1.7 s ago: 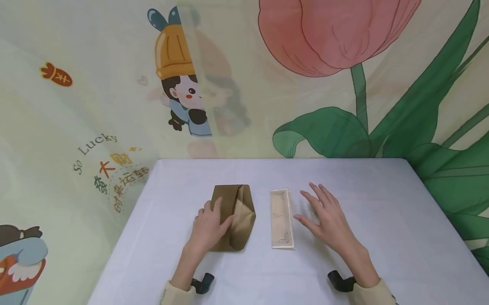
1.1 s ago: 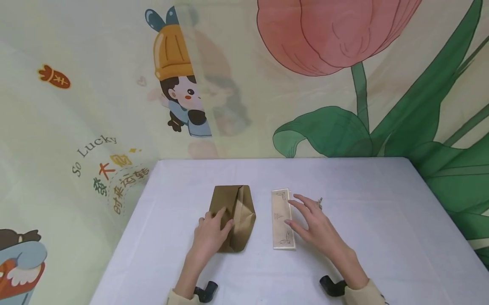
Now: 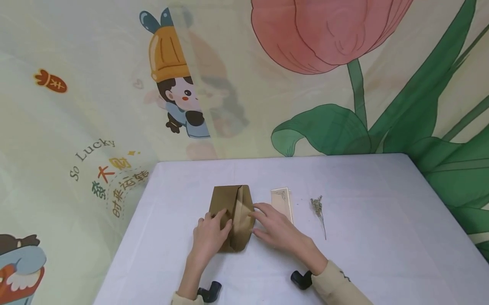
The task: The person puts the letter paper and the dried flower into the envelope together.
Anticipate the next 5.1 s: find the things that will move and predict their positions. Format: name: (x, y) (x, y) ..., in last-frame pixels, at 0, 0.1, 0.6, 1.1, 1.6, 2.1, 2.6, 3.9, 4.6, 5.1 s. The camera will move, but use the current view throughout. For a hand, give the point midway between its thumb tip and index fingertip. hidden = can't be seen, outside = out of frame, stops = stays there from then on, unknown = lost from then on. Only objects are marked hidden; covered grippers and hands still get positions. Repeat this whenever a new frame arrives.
left hand: (226, 217) (226, 217) (226, 217) (228, 214) (232, 226) (231, 236) stops
right hand: (249, 224) (247, 224) (239, 229) (238, 230) (239, 229) (238, 229) (238, 230) (282, 219) (285, 222) (292, 214)

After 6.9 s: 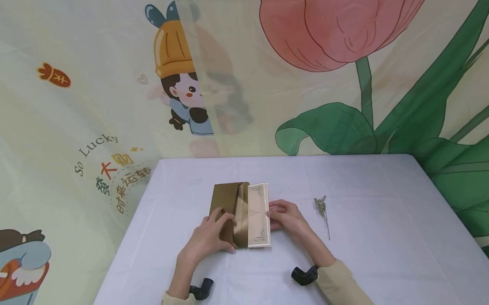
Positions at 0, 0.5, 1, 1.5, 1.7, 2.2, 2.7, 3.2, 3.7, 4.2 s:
folded cream letter paper: (259, 215) (249, 215) (245, 215) (241, 215) (240, 215) (237, 215) (236, 215) (234, 213) hidden hidden
right hand: (266, 210) (256, 211) (251, 210) (245, 211) (243, 211) (239, 211) (236, 212) (234, 211) (234, 209) (240, 209)

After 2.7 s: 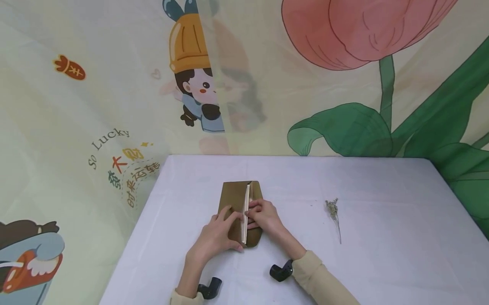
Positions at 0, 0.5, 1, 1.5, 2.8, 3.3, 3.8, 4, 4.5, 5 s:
dried flower sprig: (335, 215) (335, 215) (335, 215) (335, 215) (335, 215) (335, 215) (333, 214) (333, 214) (330, 214) (316, 211)
right hand: (245, 211) (244, 211) (243, 209) (250, 208) (319, 213) (340, 212) (337, 217) (337, 218) (334, 217) (321, 214)

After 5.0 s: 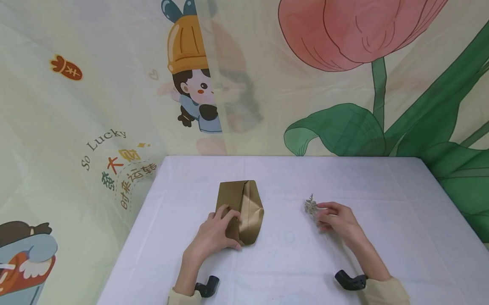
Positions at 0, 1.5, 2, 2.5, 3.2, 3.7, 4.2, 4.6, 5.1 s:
dried flower sprig: (313, 209) (256, 207) (246, 205) (243, 206) hidden hidden hidden hidden hidden
right hand: (317, 212) (259, 208) (251, 208) (246, 210) (240, 211) (237, 209) (242, 212) (245, 206) (240, 207)

